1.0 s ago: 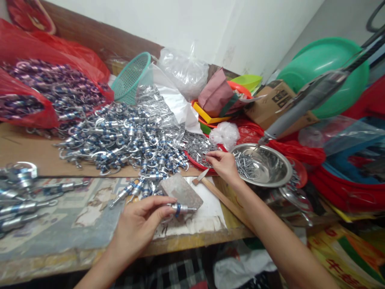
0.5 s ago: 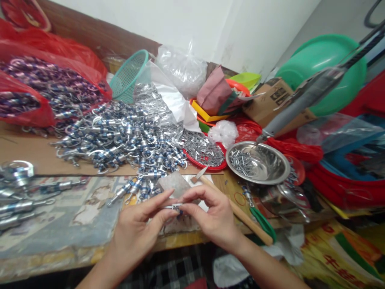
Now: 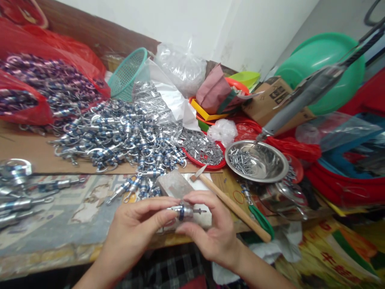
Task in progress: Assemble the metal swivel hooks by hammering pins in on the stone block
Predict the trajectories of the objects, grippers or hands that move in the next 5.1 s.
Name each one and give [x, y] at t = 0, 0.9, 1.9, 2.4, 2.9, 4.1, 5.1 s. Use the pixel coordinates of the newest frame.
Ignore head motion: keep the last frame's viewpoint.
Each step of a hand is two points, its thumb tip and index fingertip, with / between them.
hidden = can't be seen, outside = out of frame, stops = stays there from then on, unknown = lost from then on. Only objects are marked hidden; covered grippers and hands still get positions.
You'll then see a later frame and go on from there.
silver swivel hook with blue bands: [183, 211] [177, 212] [174, 210] [174, 212] [174, 213] [175, 211] [176, 202]
left hand: [175, 210]/[180, 205] [174, 205]/[177, 209] [174, 201]/[166, 180] [173, 203]/[166, 180] [172, 204]/[171, 189] [173, 205]/[171, 200] [173, 201]/[171, 187]
right hand: [183, 225]/[188, 203] [196, 218]/[176, 215] [200, 153]/[196, 150] [180, 200]/[169, 204] [197, 205]/[181, 197] [215, 195]/[212, 182] [183, 179]/[181, 177]

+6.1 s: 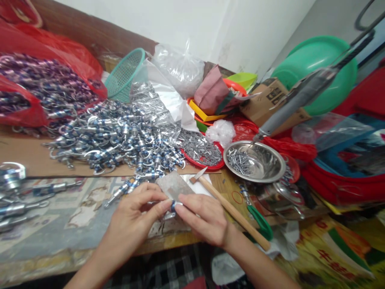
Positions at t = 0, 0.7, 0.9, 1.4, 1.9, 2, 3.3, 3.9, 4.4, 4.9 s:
wooden-handled hammer: [229, 207] [229, 207] [229, 207] [229, 207] [229, 207] [229, 207] [225, 219] [226, 203] [229, 208] [229, 208]
silver swivel hook with blue bands: [174, 206] [175, 211] [172, 206] [171, 208] [170, 208] [171, 210] [170, 209] [99, 206] [29, 202] [29, 202]
silver swivel hook with blue bands: [120, 192] [120, 192] [120, 192] [120, 192] [120, 192] [120, 192] [120, 192] [120, 192] [125, 183] [111, 183]
left hand: [171, 202]/[172, 208] [173, 209]/[173, 199] [174, 208]/[165, 186] stops
right hand: [188, 219]/[173, 211] [181, 221]/[173, 216] [184, 191]/[181, 192] [200, 156]/[194, 153] [180, 199]/[168, 202] [180, 199]/[171, 202] [217, 217]/[202, 194] [218, 199]/[216, 188] [201, 158]/[201, 152] [203, 155]/[199, 152]

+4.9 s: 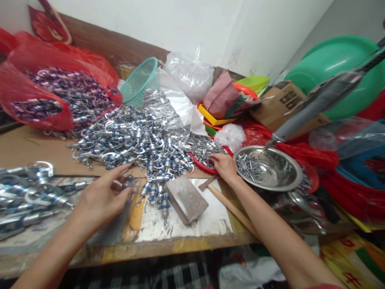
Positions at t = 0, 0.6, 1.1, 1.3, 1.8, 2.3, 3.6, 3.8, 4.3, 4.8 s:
silver swivel hook with blue bands: [125, 184] [180, 207] [177, 209] [186, 214] [185, 219] [180, 208] [184, 219] stops
left hand: [133, 184]/[131, 166] [178, 207]/[180, 195] [179, 212]/[180, 199] [177, 213]/[179, 210] [181, 214]/[181, 222] [183, 210]/[173, 187] [183, 210]/[176, 183] [185, 209]/[178, 185] [184, 211]/[172, 184] [184, 211]/[173, 185]
right hand: [212, 158]/[208, 156] [200, 167]/[197, 168] [184, 210]/[180, 211] [185, 222]/[186, 207] [198, 236]/[184, 231] [185, 221]/[180, 216] [192, 203]/[191, 208] [190, 206]/[188, 211] [177, 203]/[175, 204] [183, 206]/[178, 207]

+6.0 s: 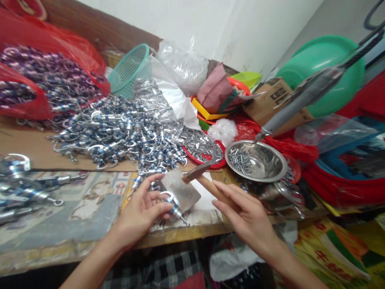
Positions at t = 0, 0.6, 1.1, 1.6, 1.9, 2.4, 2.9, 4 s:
silver swivel hook with blue bands: [174, 208] [175, 208] [179, 203] [178, 200] [178, 200] [180, 201] [182, 205] [173, 207]
left hand: [176, 201]/[164, 177] [175, 201]/[170, 189] [175, 201]/[176, 202] [174, 199]/[176, 189] [175, 201]/[178, 190] [177, 201]/[179, 207] [179, 205]/[179, 193] [175, 199]/[168, 176]
right hand: [216, 200]/[210, 182] [213, 197]/[209, 181] [199, 155]/[196, 153] [195, 171]/[192, 171] [181, 198]/[180, 191] [195, 214]/[182, 210] [185, 214]/[180, 208] [188, 177]/[185, 177]

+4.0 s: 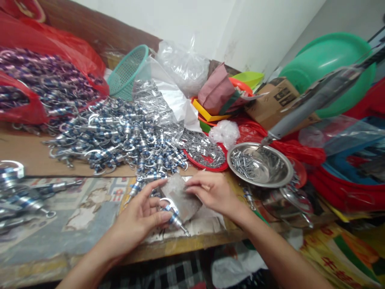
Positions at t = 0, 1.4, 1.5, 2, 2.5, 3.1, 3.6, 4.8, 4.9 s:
wooden-handled hammer: [229, 208] [231, 222] [229, 234] [229, 208] stops
silver swivel hook with blue bands: [174, 217] [175, 217] [174, 217] [177, 218] [179, 211] [174, 208] [178, 209] [176, 217] [175, 217]
left hand: [175, 208]/[168, 182] [175, 210]/[164, 177] [175, 210]/[162, 175] [173, 212]/[175, 214] [172, 208]/[178, 207] [172, 209]/[174, 191] [173, 206]/[177, 212] [173, 208]/[165, 185] [172, 208]/[164, 183]
right hand: [190, 183]/[186, 183] [221, 222]/[209, 199] [217, 229]/[199, 207] [212, 189]/[207, 185] [203, 155]/[202, 149] [178, 208]/[170, 208] [192, 227]/[178, 221] [209, 153]/[207, 152] [211, 153]/[209, 153]

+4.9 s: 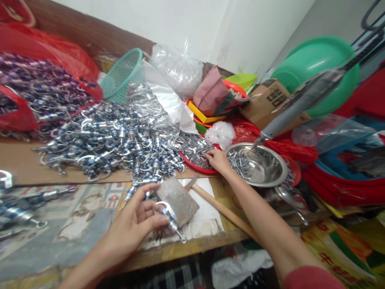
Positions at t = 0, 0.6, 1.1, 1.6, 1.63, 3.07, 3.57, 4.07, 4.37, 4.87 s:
silver swivel hook with blue bands: [171, 222] [171, 221] [170, 221] [171, 221] [171, 221] [161, 218] hidden hidden hidden hidden
silver swivel hook with blue bands: [131, 193] [131, 193] [131, 193] [131, 193] [131, 193] [131, 193] [131, 193] [125, 191] [130, 185] [133, 166]
left hand: [168, 213]/[160, 187] [170, 219]/[165, 210] [169, 220]/[160, 205] [170, 221]/[159, 203] [170, 221]/[159, 203] [157, 218]/[147, 195] unknown
right hand: [207, 155]/[205, 155] [189, 184]/[186, 187] [177, 210]/[173, 212] [166, 208]/[164, 209] [167, 207]/[164, 209] [211, 208]/[204, 190] [205, 165]/[203, 160] [202, 158]/[200, 158] [200, 154]/[197, 156] [187, 180]/[184, 183]

